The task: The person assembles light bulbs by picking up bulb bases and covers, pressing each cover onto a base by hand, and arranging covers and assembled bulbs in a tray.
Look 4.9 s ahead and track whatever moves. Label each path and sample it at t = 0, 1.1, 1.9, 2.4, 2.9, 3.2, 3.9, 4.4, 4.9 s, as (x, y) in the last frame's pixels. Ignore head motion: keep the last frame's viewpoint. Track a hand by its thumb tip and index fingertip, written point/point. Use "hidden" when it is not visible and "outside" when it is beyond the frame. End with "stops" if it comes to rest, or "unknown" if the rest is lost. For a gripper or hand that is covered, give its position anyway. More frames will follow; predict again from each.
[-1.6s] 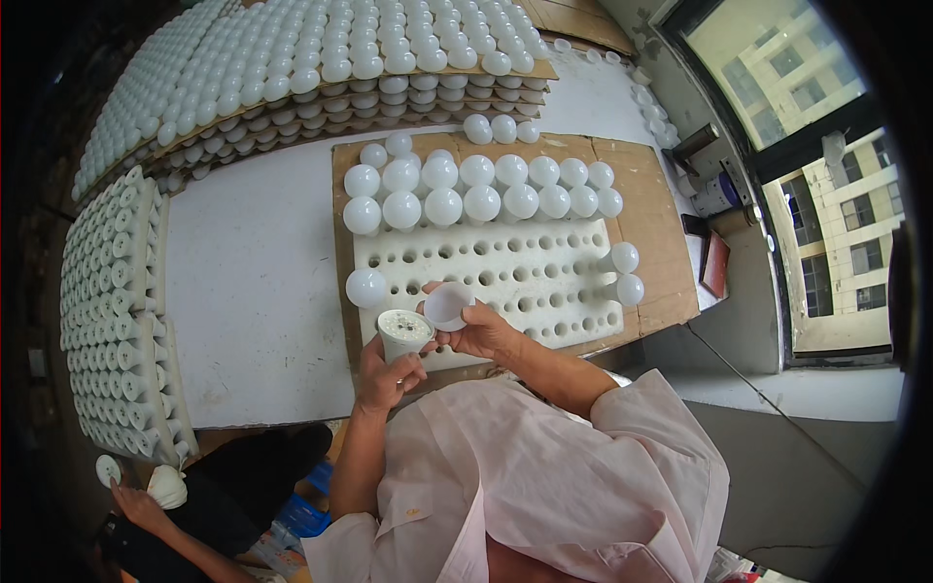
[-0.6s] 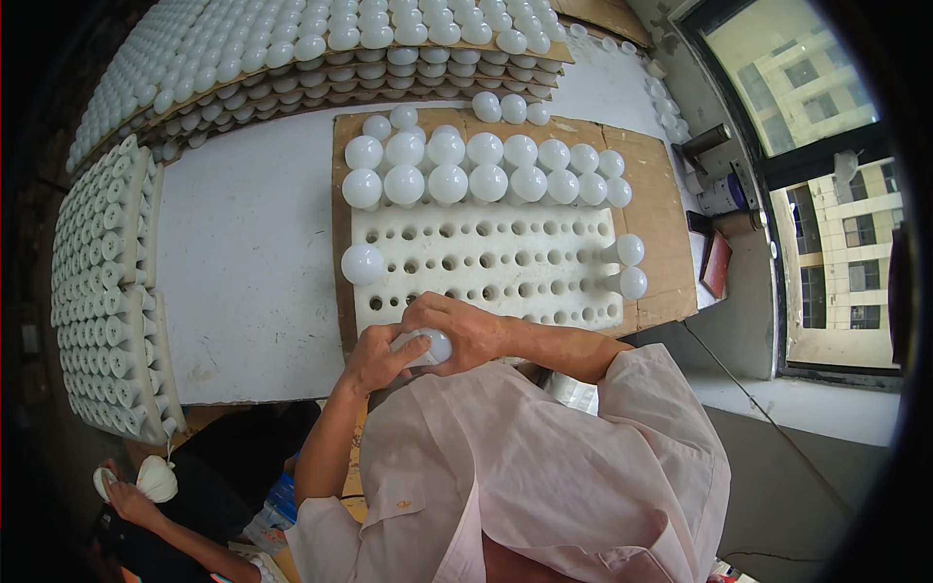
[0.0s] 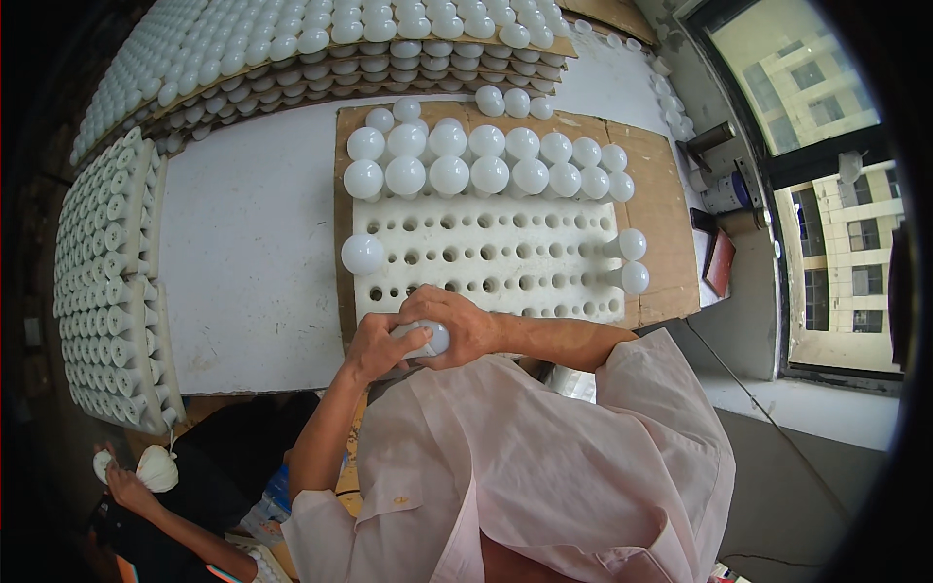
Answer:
white dome bulb cover: (433, 338) (421, 235) (409, 250) stops
white dome bulb cover: (516, 102) (516, 102) (518, 104) (515, 130) (503, 130) (476, 212) (466, 269) (450, 308) (443, 334)
white LED bulb base: (105, 466) (105, 466) (105, 466) (105, 466) (238, 319) (284, 238) (477, 311) (446, 329) (436, 346)
left hand: (425, 332)/(424, 329) (382, 316)/(383, 317) (371, 340)/(361, 334) (266, 350)/(242, 336) (261, 356)/(228, 342) (340, 333)/(336, 306) (436, 327)/(440, 301) (439, 343)/(431, 322) (437, 361)/(428, 337)
right hand: (424, 355)/(402, 325) (422, 260)/(418, 204) (518, 118)/(523, 92) (520, 140)/(512, 114) (505, 152)/(501, 112) (491, 233)/(466, 190) (476, 287)/(448, 240) (445, 347)/(423, 282) (446, 362)/(416, 305)

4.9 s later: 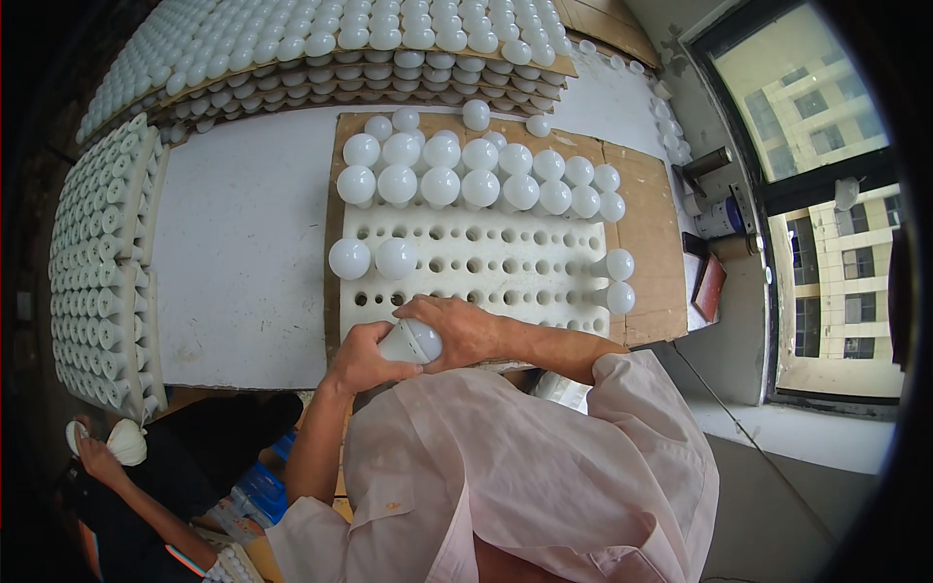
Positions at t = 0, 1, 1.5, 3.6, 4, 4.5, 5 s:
white dome bulb cover: (423, 343) (424, 302) (441, 257) stops
white LED bulb base: (397, 344) (407, 327) hidden hidden hidden hidden hidden
white dome bulb cover: (539, 125) (539, 125) (539, 125) (492, 248) (463, 290) (454, 295) (438, 337)
white LED bulb base: (76, 437) (76, 437) (76, 437) (343, 319) (420, 325) (412, 331) (412, 341)
left hand: (416, 370)/(408, 345) (390, 297)/(427, 303) (401, 336)/(403, 335) (344, 340)/(359, 306) (434, 348)/(437, 321) (423, 352)/(432, 330) (436, 363)/(427, 350)
right hand: (425, 371)/(399, 313) (422, 345)/(412, 281) (441, 285)/(436, 236) (505, 260)/(480, 225) (461, 324)/(453, 256) (451, 333)/(442, 262) (435, 370)/(415, 308)

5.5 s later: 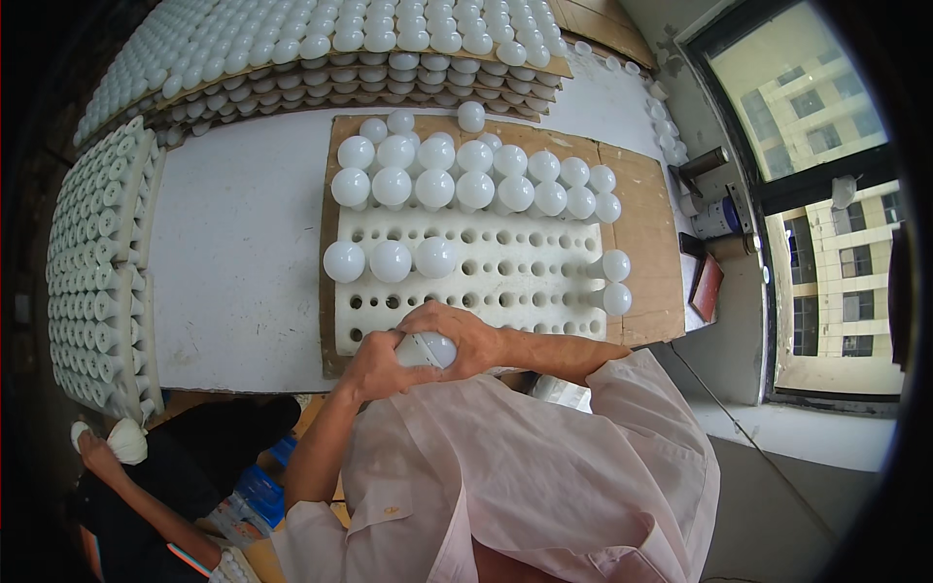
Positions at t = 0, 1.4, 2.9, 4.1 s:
white dome bulb cover: (436, 350) (439, 335) (477, 259) (477, 259)
white dome bulb cover: (471, 115) (471, 115) (473, 124) (479, 181)
white LED bulb base: (82, 437) (82, 437) (189, 302) (352, 178)
left hand: (438, 375)/(425, 351) (419, 301)/(443, 319) (206, 339)/(178, 331) (372, 315)/(371, 291)
right hand: (429, 375)/(407, 333) (431, 366)/(426, 299) (475, 140)/(473, 111) (488, 204)/(465, 162)

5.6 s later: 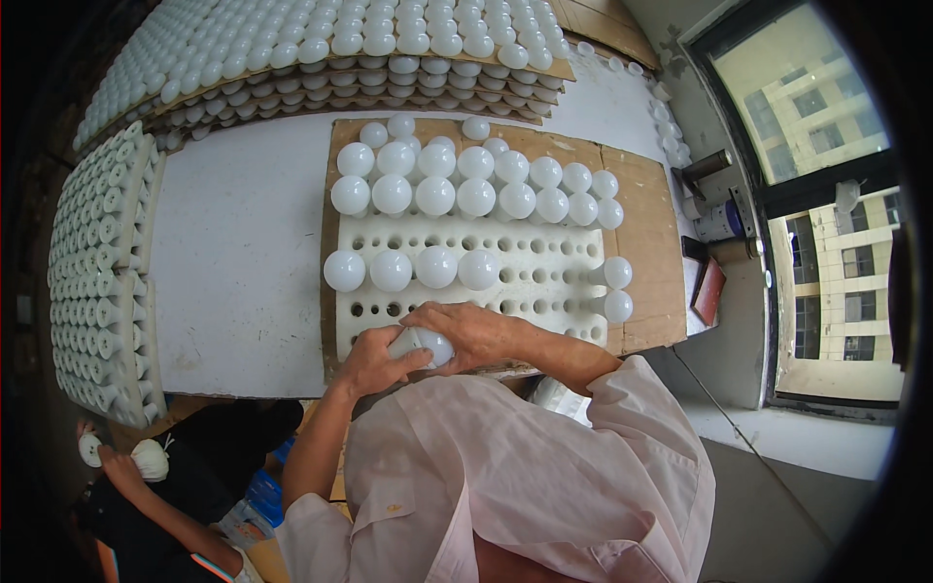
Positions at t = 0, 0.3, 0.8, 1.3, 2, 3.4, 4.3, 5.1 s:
white dome bulb cover: (434, 347) (435, 350) (446, 368) (435, 319) (517, 269) stops
white LED bulb base: (404, 345) (405, 346) (416, 366) (413, 346) hidden hidden hidden hidden
white dome bulb cover: hidden hidden hidden hidden hidden (534, 205) (470, 311) (439, 362)
white LED bulb base: (90, 449) (90, 449) (90, 449) (90, 449) (90, 449) (337, 308) (426, 347) (409, 369)
left hand: (429, 356)/(419, 347) (429, 359)/(416, 348) (439, 374)/(425, 356) (402, 313)/(433, 328) (244, 354)/(227, 326) (351, 331)/(355, 299) (432, 377)/(434, 342) (436, 390)/(422, 359)
right hand: (435, 372)/(405, 322) (426, 371)/(403, 323) (433, 378)/(416, 355) (430, 356)/(433, 288) (529, 249)/(540, 216) (555, 228)/(518, 176) (480, 351)/(446, 283) (432, 389)/(400, 337)

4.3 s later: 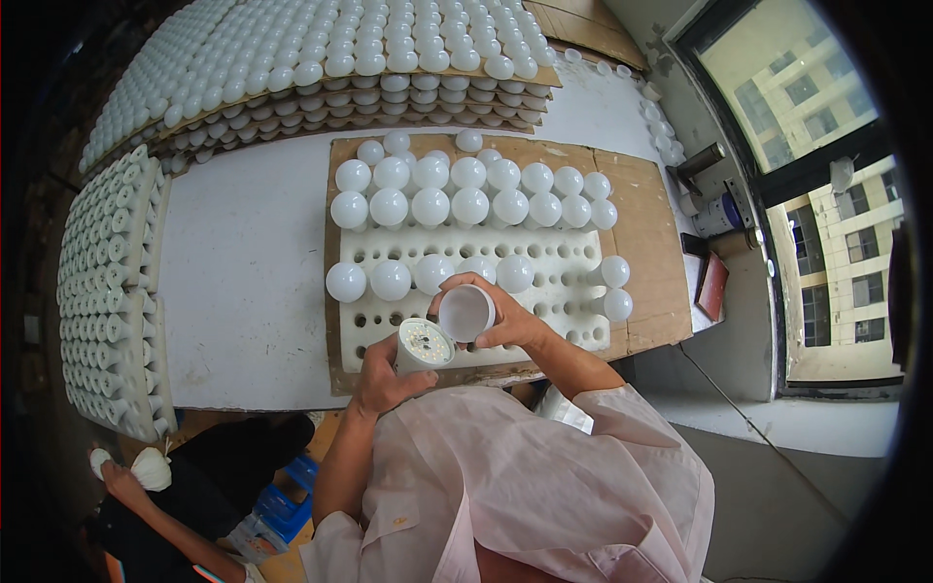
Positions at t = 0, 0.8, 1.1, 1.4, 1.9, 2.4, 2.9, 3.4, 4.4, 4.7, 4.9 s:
white dome bulb cover: (466, 312) (439, 365) (439, 369) (418, 356) (405, 317) (353, 316) stops
white LED bulb base: (423, 347) (406, 370) (402, 374) (384, 362) (367, 338) hidden hidden hidden hidden hidden hidden
white dome bulb cover: (397, 143) (397, 143) (397, 143) (397, 143) (397, 143) (397, 143) (397, 143) (404, 125) (420, 296) (420, 325) (416, 343)
white LED bulb base: (101, 462) (101, 462) (101, 462) (101, 462) (101, 462) (101, 462) (192, 237) (195, 241) (368, 333) (372, 348) (375, 353)
left hand: (432, 378)/(434, 345) (438, 393)/(424, 364) (435, 391)/(421, 373) (414, 372)/(414, 368) (350, 348)/(373, 353) (250, 343)/(236, 335) (240, 339)/(225, 321) (257, 337)/(248, 329) (392, 359)/(395, 337) (404, 370)/(397, 343) (408, 376)/(397, 351)
right hand: (477, 350)/(442, 287) (435, 393)/(400, 341) (430, 387)/(407, 363) (414, 383)/(395, 350) (405, 351)/(396, 294) (385, 341)/(356, 315) (406, 150)/(398, 131) (407, 144)/(407, 117) (437, 326)/(392, 272) (430, 361)/(386, 301) (429, 373)/(382, 316)

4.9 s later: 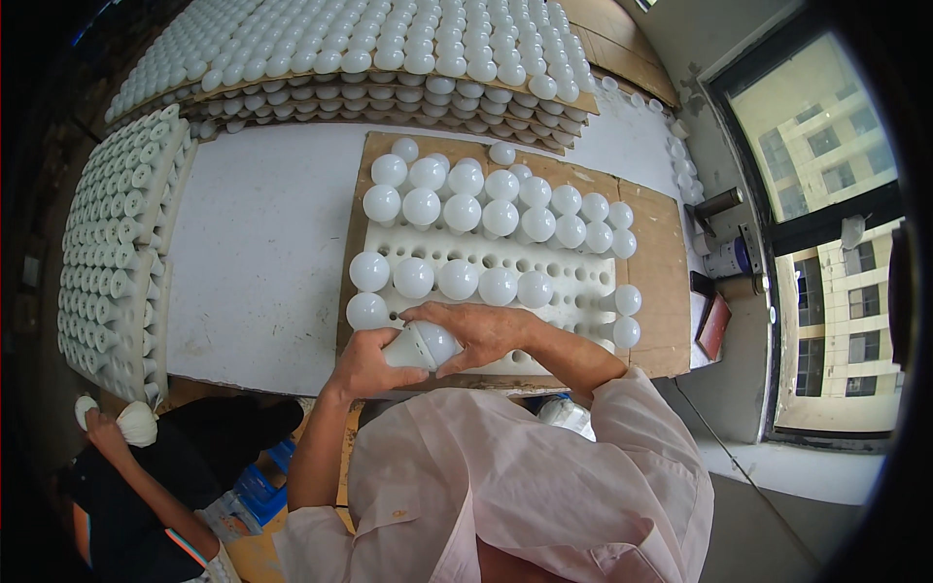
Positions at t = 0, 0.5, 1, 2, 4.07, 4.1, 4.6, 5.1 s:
white dome bulb cover: (434, 344) (437, 353) (441, 354) (427, 347) (356, 346) stops
white dome bulb cover: (404, 150) (404, 150) (404, 150) (404, 150) (390, 177) (393, 176) (457, 124) (482, 261)
white LED bulb base: (86, 412) (86, 412) (86, 412) (86, 412) (277, 357) (277, 356) (271, 328) (429, 299)
left hand: (422, 375)/(413, 349) (429, 370)/(427, 357) (432, 371)/(426, 367) (410, 358)/(421, 362) (293, 361)/(271, 354) (294, 361)/(271, 354) (287, 335)/(276, 316) (425, 330)/(426, 307)
right hand: (443, 375)/(405, 313) (420, 379)/(404, 334) (422, 377)/(417, 345) (422, 381)/(405, 327) (411, 182)/(381, 177) (414, 182)/(385, 175) (460, 137)/(456, 110) (499, 288)/(460, 231)

